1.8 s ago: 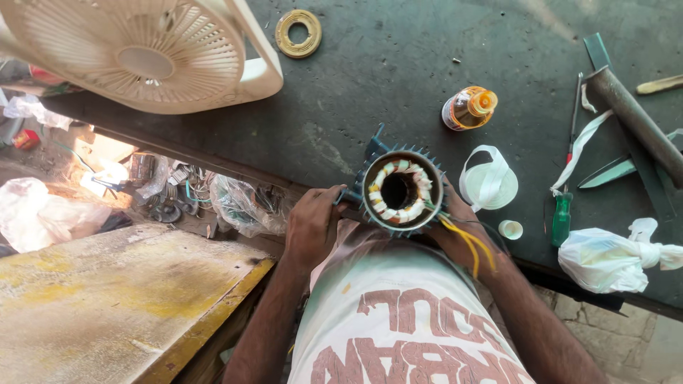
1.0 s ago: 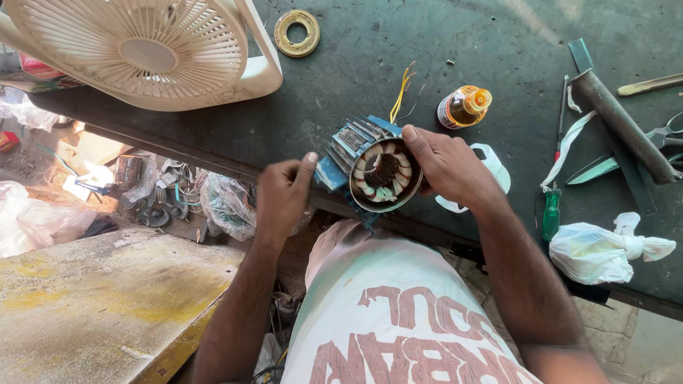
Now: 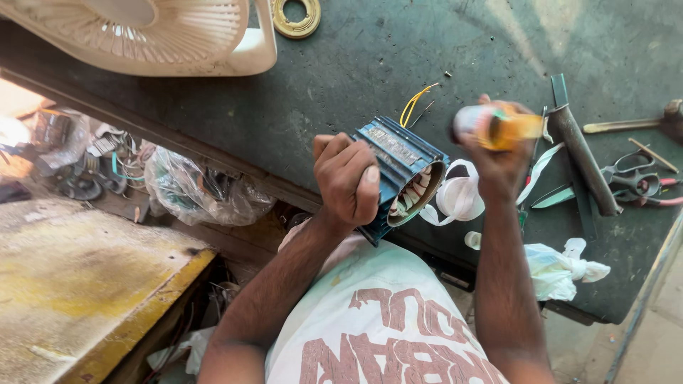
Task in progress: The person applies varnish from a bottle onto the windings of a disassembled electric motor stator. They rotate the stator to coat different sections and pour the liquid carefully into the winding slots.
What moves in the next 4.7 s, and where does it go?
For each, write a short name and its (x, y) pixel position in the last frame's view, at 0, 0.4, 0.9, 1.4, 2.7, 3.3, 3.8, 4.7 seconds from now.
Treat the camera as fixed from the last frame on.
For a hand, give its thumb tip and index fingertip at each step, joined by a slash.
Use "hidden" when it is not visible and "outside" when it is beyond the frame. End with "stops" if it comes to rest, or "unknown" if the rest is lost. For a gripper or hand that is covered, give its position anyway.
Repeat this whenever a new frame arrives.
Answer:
blue finned motor stator: (401, 174) (414, 173) (416, 176) (419, 176) (424, 171) stops
amber varnish bottle: (491, 127) (503, 187) (495, 189) (495, 190) (480, 199) (483, 193) (484, 190) (493, 184)
left hand: (372, 167)/(368, 174) (412, 149)/(404, 155) (409, 142)/(403, 152) (410, 145)/(406, 153) (405, 145)/(397, 157) stops
right hand: (454, 135)/(503, 99) (488, 191)/(503, 160) (496, 196)/(496, 166) (506, 194)/(493, 165) (512, 204)/(499, 175) (507, 196)/(497, 167) (512, 196)/(501, 167) (518, 191)/(505, 159)

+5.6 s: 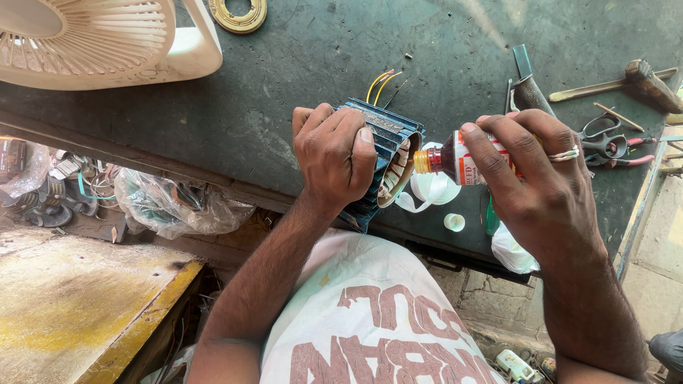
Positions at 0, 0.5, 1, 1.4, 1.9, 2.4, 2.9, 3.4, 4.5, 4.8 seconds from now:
blue finned motor stator: (382, 158) (383, 160) (382, 161) (381, 161) (382, 156) (376, 142) (391, 136) (383, 125) (414, 92) (414, 111)
amber varnish bottle: (470, 158) (470, 157) (473, 154) (475, 155) (476, 165) (459, 154) (515, 104) (466, 73) (516, 37) (512, 29)
right hand: (487, 158)/(466, 128) (485, 158)/(465, 129) (488, 155)/(469, 125) (492, 156)/(471, 125) (493, 163)/(475, 135) (476, 172)/(468, 119) (488, 114)/(522, 65) (483, 75)/(437, 49) (543, 52)/outside (542, 52)/outside

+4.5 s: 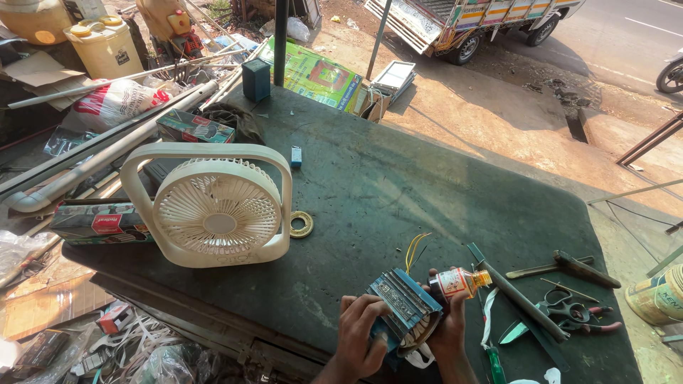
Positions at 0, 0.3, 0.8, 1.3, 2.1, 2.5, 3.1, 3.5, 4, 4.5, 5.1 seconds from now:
blue finned motor stator: (403, 309) (404, 318) (405, 317) (395, 312) (393, 323) (386, 338) (383, 341) stops
amber varnish bottle: (456, 284) (447, 278) (441, 270) (426, 262) (475, 295) (458, 328) (444, 362) (438, 359) (431, 356) (436, 346) (442, 338)
left hand: (383, 332)/(386, 311) (390, 346)/(401, 305) (411, 357)/(408, 297) (409, 346)/(389, 284) (404, 331)/(396, 291) (388, 333)/(385, 306) (374, 335)/(376, 317) (371, 335)/(375, 318) stops
right hand: (470, 290)/(447, 266) (462, 286)/(444, 258) (455, 280)/(437, 250) (434, 269)/(422, 239) (461, 296)/(469, 276) (441, 352)/(458, 303) (449, 372)/(436, 338) (444, 366)/(430, 337) (438, 361)/(423, 337) (442, 348)/(428, 327) (445, 340)/(435, 320)

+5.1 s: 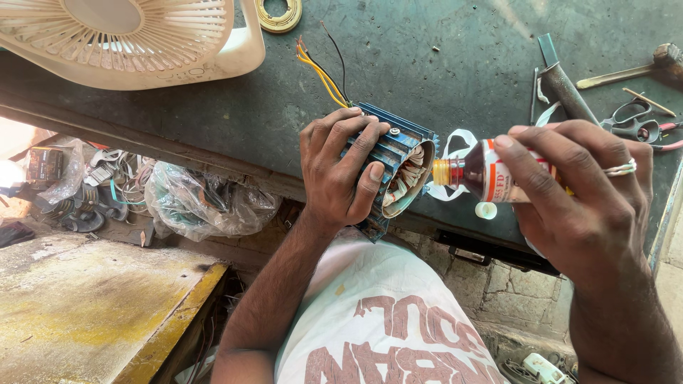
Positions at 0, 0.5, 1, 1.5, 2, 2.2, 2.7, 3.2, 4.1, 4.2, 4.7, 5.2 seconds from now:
blue finned motor stator: (392, 164) (391, 164) (390, 166) (388, 167) (387, 168) (388, 167) (389, 167) (390, 165) (396, 169) (398, 169) (426, 156) (427, 151)
amber varnish bottle: (502, 171) (504, 171) (503, 176) (507, 166) (505, 163) (507, 159) (496, 191) (496, 187) (510, 146) (498, 137) (518, 106) (497, 87)
left hand: (375, 161)/(382, 123) (374, 159)/(381, 123) (373, 157)/(379, 122) (373, 157)/(376, 120) (373, 156)/(376, 121) (373, 157)/(376, 120) (372, 159)/(377, 122) (371, 166)/(377, 125) (385, 184)/(399, 148) (389, 185)/(405, 152) (397, 187)/(410, 151) (398, 176)/(403, 141)
right hand: (502, 167)/(499, 145) (507, 166)/(502, 145) (509, 172)/(502, 150) (513, 161)/(506, 140) (508, 155)/(504, 135) (513, 150)/(505, 134) (512, 185)/(495, 164) (512, 181)/(495, 162) (498, 164)/(523, 113) (492, 155)/(506, 105) (519, 132)/(511, 59) (492, 112)/(488, 30)

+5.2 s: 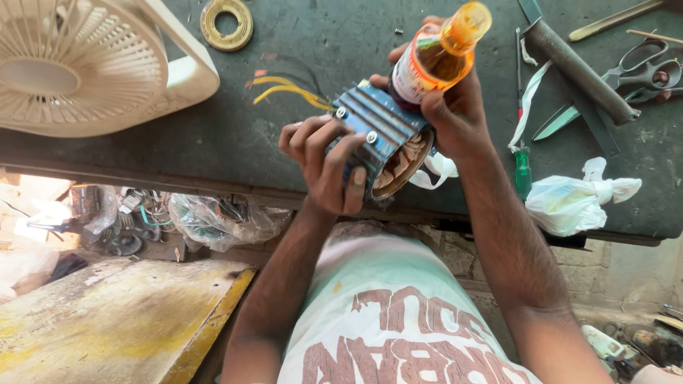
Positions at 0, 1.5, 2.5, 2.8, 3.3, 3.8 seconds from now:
blue finned motor stator: (380, 139) (349, 142) stops
amber varnish bottle: (434, 61) (434, 178) (428, 177) (441, 165) (442, 166) (453, 149)
left hand: (359, 167)/(360, 131) (323, 189)/(339, 124) (324, 188)/(338, 125) (325, 189)/(338, 124) (328, 187)/(340, 124) (330, 186)/(341, 123)
right hand: (427, 91)/outside (438, 178)/(427, 150) (438, 173)/(418, 147) (466, 164)/(430, 136) (469, 164)/(434, 139) (469, 149)/(445, 122)

